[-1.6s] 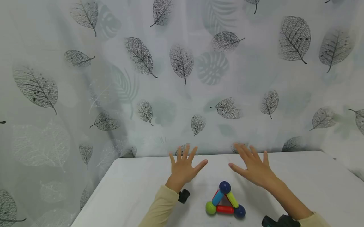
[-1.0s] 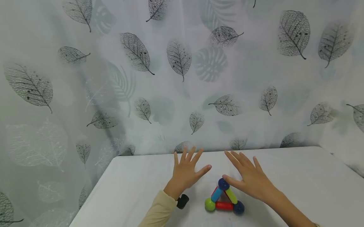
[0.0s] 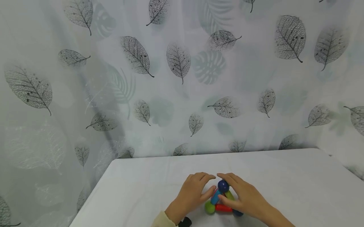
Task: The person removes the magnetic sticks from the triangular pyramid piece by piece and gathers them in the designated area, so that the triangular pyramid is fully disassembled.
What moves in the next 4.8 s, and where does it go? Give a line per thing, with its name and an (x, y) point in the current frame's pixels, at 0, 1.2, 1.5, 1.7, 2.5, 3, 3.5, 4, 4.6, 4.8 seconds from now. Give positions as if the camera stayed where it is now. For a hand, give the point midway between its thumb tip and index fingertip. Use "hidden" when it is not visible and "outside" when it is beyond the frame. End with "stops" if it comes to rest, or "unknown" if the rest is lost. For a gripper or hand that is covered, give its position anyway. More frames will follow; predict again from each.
dark blue magnetic ball: (223, 186) (223, 186) (224, 186) (227, 184) (244, 186) stops
light blue magnetic stick: (216, 197) (216, 195) (215, 195) (215, 196) (214, 197) (215, 197) (207, 199) (198, 203) (197, 209) (197, 208)
light blue magnetic stick: hidden hidden hidden (220, 187) (232, 188) stops
yellow-green magnetic stick: (230, 196) (230, 196) (231, 199) (233, 200) (241, 198) (242, 199) stops
left hand: (217, 182) (223, 195) (221, 194) (221, 195) (220, 196) (222, 195) (211, 195) (201, 204) (200, 209) (201, 210)
right hand: (219, 186) (220, 188) (221, 187) (223, 185) (241, 185) stops

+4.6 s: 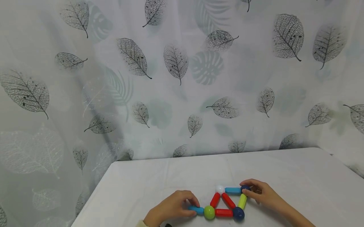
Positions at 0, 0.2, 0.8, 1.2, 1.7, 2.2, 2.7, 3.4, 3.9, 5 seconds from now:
light blue magnetic stick: (196, 211) (197, 211) (195, 201) stops
left hand: (199, 212) (200, 212) (214, 199) (223, 195) (232, 193) (237, 192) (239, 193) (240, 193) (237, 192) (243, 202)

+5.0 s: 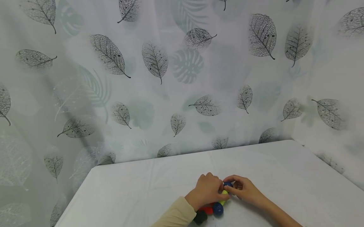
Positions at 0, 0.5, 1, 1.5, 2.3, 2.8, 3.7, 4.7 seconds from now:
dark blue magnetic ball: (228, 186) (228, 186) (228, 185) (229, 184) (239, 171) (239, 164) (234, 162) (233, 163)
dark blue magnetic ball: (218, 209) (218, 209) (214, 208) (214, 209) (213, 205) stops
left hand: (226, 197) (228, 196) (227, 195) (227, 198) (219, 205) stops
right hand: (226, 185) (226, 185) (226, 184) (228, 181) (238, 169) (238, 162) (234, 160) (235, 165)

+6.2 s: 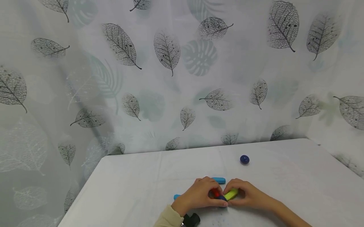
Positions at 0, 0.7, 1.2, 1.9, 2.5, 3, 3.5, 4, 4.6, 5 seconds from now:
yellow-green magnetic stick: (231, 194) (233, 196) (234, 197) (235, 194) (245, 187) (255, 177) (261, 166) (260, 158) stops
right hand: (228, 198) (229, 200) (229, 199) (230, 196) (242, 188) (252, 177) (259, 166) (259, 159) stops

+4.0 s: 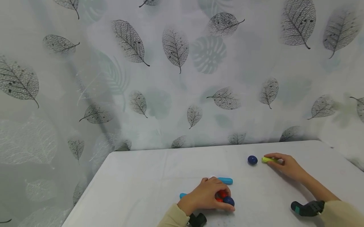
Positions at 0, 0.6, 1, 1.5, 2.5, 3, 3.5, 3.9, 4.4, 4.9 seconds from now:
light blue magnetic stick: (183, 196) (183, 196) (183, 196) (183, 196) (187, 190) stops
light blue magnetic stick: (225, 181) (225, 181) (225, 181) (225, 181) (233, 188) (234, 188) (234, 187) (234, 186) (236, 186) (242, 187)
dark blue magnetic ball: (229, 202) (228, 203) (229, 202) (229, 202) (229, 210) stops
white magnetic ball: hidden hidden hidden (213, 179) (220, 182) stops
left hand: (233, 204) (232, 204) (233, 198) (221, 182) (223, 186) stops
right hand: (268, 160) (267, 161) (269, 161) (272, 164) (252, 179) (241, 183) (231, 187) (230, 186) (232, 187) (239, 188)

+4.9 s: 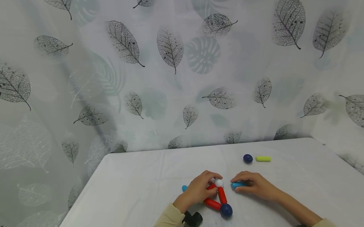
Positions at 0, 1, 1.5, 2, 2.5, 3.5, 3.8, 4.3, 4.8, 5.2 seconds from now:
light blue magnetic stick: (185, 188) (185, 188) (185, 188) (185, 188) (185, 188) (198, 211) stops
light blue magnetic stick: (238, 185) (265, 171) (267, 166) stops
dark blue magnetic ball: (226, 211) (226, 211) (226, 211) (226, 211) (226, 211) (234, 202) stops
red magnetic stick: (213, 204) (213, 204) (213, 204) (213, 204) (213, 204) (221, 205) stops
left hand: (221, 185) (221, 186) (221, 186) (221, 186) (223, 185) (223, 191) (223, 191) (229, 195) stops
right hand: (235, 186) (261, 171) (264, 166) (265, 165) (267, 166) (256, 175) (247, 182) (236, 197) (232, 201) (233, 201)

